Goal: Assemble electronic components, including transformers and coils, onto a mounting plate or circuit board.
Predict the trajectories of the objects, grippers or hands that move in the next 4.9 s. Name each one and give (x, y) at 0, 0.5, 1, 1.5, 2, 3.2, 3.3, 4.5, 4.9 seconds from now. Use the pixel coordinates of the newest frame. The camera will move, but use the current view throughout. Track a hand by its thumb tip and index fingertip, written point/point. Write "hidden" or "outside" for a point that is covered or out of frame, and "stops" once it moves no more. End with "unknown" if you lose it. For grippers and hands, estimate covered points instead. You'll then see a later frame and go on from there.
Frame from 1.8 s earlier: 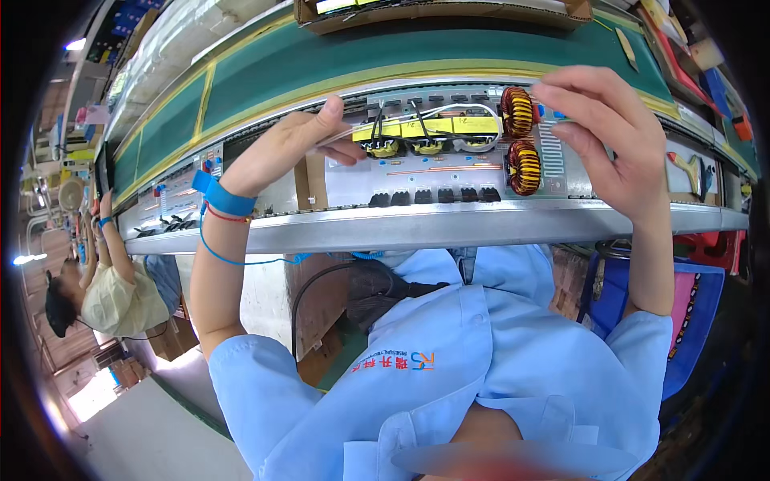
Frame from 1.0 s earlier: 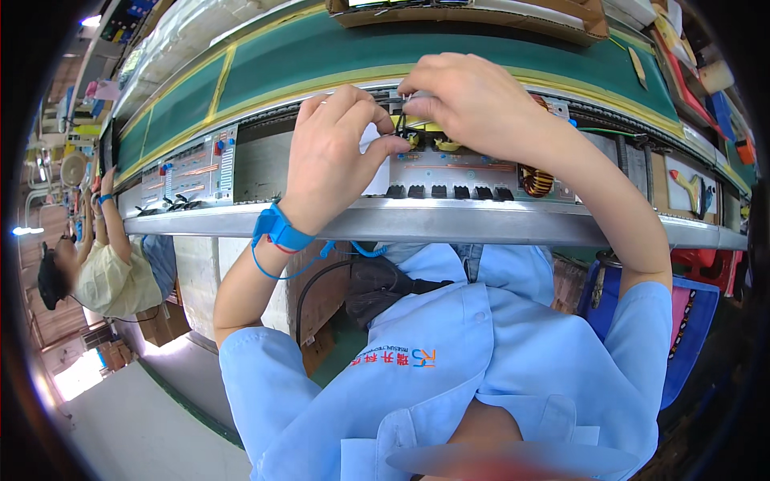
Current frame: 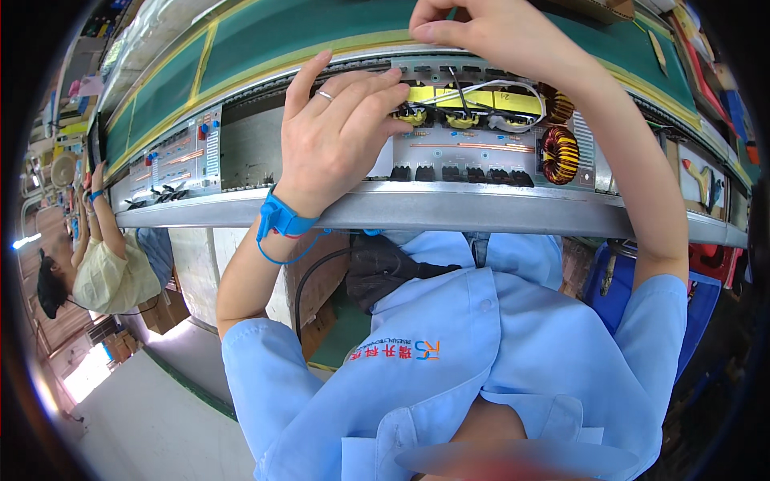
circuit board with transformers and coils: (493, 132) (493, 132) (493, 132) (493, 132) (492, 144) (707, 193) (709, 194) hidden hidden
circuit board with copper strips: (176, 159) (176, 159) (176, 159) (176, 159) (176, 159) (176, 159) (176, 159) (190, 157) (224, 146)
left hand: (401, 118)/(402, 92) (401, 118)/(394, 93) (402, 123)/(406, 70) (400, 119)/(407, 78) (411, 131)/(428, 89) (592, 86)/(576, 113) (589, 84)/(575, 112) (150, 183)/(149, 202) (171, 179)/(174, 197)
right hand: (422, 32)/(425, 34) (505, 92)/(495, 76) (529, 103)/(516, 82) (525, 132)/(511, 103) (500, 131)/(471, 104) (626, 236)/(632, 186) (634, 237)/(641, 187) (715, 148)/(715, 128) (628, 7)/outside

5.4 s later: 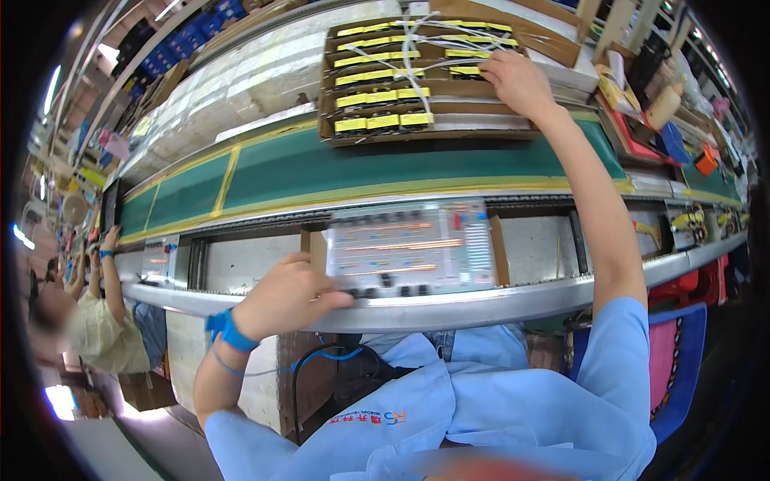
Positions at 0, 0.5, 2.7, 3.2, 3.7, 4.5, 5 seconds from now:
circuit board with copper strips: (409, 250) (451, 256) stops
yellow transformer with black leads: hidden hidden (397, 232) (420, 239) (439, 248) (430, 242) (430, 242)
yellow transformer with white tape: hidden hidden hidden hidden hidden (539, 148) (489, 229)
left hand: (347, 299)/(334, 298) (464, 87)/(462, 85) (391, 251)/(399, 215) (398, 250)/(428, 219) (412, 262)/(432, 233) (504, 79)/(505, 76) (506, 74)/(502, 70)

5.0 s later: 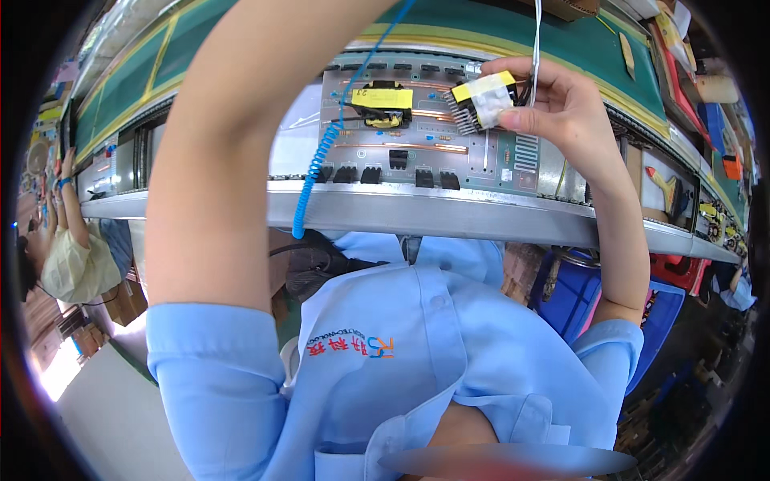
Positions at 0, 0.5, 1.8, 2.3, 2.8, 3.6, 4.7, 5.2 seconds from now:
yellow transformer with white tape: (485, 102) (490, 92) (440, 99) (436, 106) (449, 110) (438, 109) (460, 116) (454, 117)
yellow transformer with white leads: hidden hidden (303, 81) (294, 87) (285, 92) (335, 99) (358, 105) (307, 85)
left hand: outside outside (307, 96)/(300, 52) (296, 91)/(286, 49) (272, 104)/(281, 69) (310, 117)/(348, 65) (318, 116)/(356, 86) (257, 87)/(299, 45)
right hand: (501, 117)/(484, 70) (497, 103)/(483, 59) (442, 104)/(447, 84) (451, 127)/(440, 102) (465, 128)/(432, 85) (448, 129)/(416, 79) (463, 132)/(443, 88) (632, 324)/(639, 319)

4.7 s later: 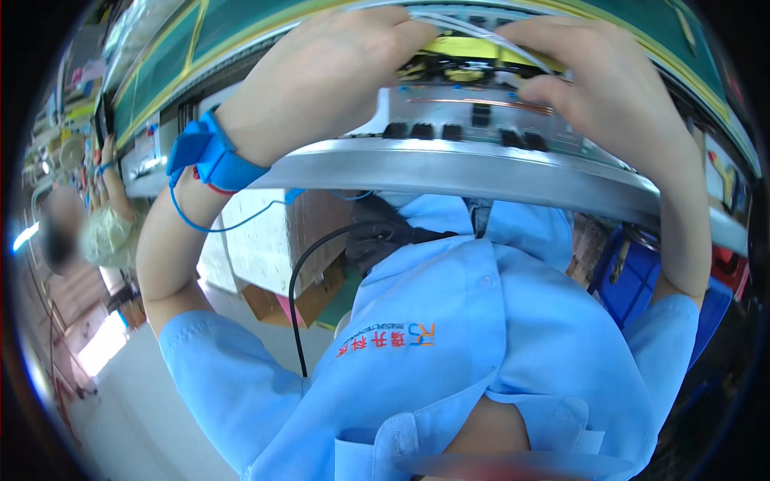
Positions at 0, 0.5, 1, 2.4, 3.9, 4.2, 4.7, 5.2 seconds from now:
yellow transformer with white tape: (529, 66) (510, 59) stops
yellow transformer with white leads: (415, 60) (343, 40) (330, 43) hidden (383, 56) stops
yellow toroidal copper coil: hidden hidden hidden (683, 68) (543, 42) (546, 34) (560, 40) (560, 40)
yellow toroidal copper coil: hidden hidden hidden (649, 138) hidden (631, 95) (560, 116) (565, 103)
left hand: (373, 71)/(412, 38) (301, 49)/(342, 4) (291, 61)/(328, 13) (687, 87)/(678, 43) (539, 67)/(568, 1) (563, 57)/(572, 0) (367, 21)/(385, 11) outside
right hand: (535, 84)/(508, 37) (686, 311)/(693, 307) (648, 303)/(657, 310) (666, 170)/(684, 63) unknown

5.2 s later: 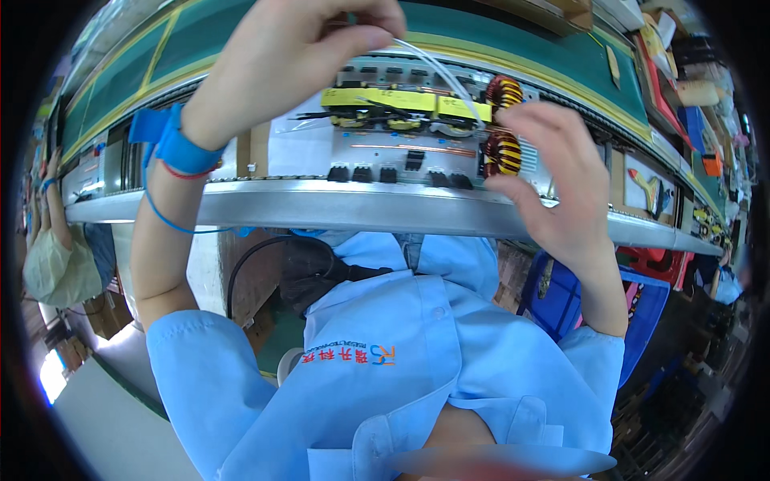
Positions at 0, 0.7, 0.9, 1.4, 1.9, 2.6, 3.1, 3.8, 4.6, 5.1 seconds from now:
circuit board with copper strips: (433, 130) (423, 127) (424, 128) (422, 128) (431, 131) (443, 129) (448, 134) (441, 133) (434, 135) (476, 131)
short green-yellow wire: hidden hidden hidden hidden hidden hidden (556, 97) (550, 104) (542, 109) hidden
left hand: (380, 39)/(383, 29) (289, 130)/(317, 103) (290, 133)/(325, 102) (332, 105)/(349, 70) (356, 91)/(345, 79) (302, 61)/(320, 77) (310, 85)/(322, 86) (300, 91)/(316, 86) (296, 93)/(310, 87) (325, 94)/(354, 67)
right hand: (503, 174)/(505, 111) (430, 104)/(407, 96) (437, 104)/(406, 100) (445, 105)/(411, 101) (534, 36)/(532, 16) (616, 74)/(620, 69) (548, 108)/(543, 100) (542, 109)/(539, 100) (543, 114)/(540, 102) (551, 213)/(542, 189)

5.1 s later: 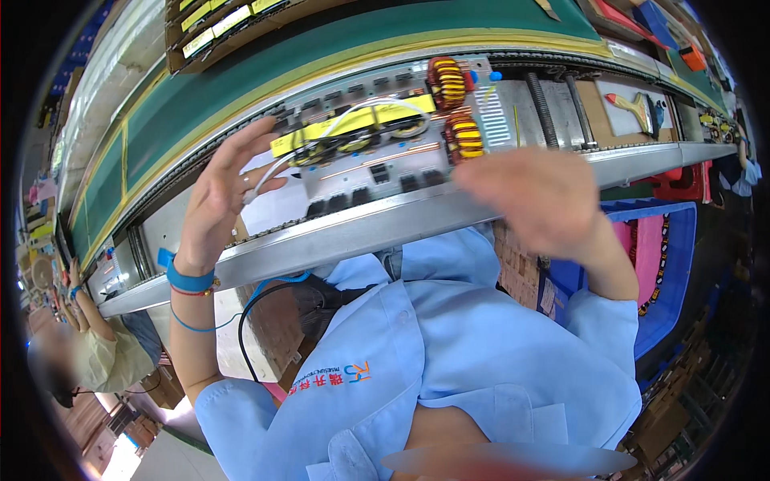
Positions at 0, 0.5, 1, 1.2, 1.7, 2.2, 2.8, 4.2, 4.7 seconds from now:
circuit board with copper strips: (395, 132) (584, 98) (656, 124) (658, 109) (692, 87) stops
circuit board with copper strips: (111, 274) (111, 274) (111, 274) (111, 274) (130, 265) (131, 272) (172, 228) (348, 144) (348, 144)
left hand: (216, 184)/(264, 125) (516, 116)/(512, 78) (151, 122)/(154, 92) (87, 247)/(83, 246) (107, 289)/(114, 303) (104, 297)/(110, 298) (124, 280)/(125, 269) outside outside
right hand: (492, 189)/(462, 170) (517, 181)/(499, 140) (640, 152)/(623, 120) (649, 141)/(636, 112) (626, 97)/(632, 97) unknown

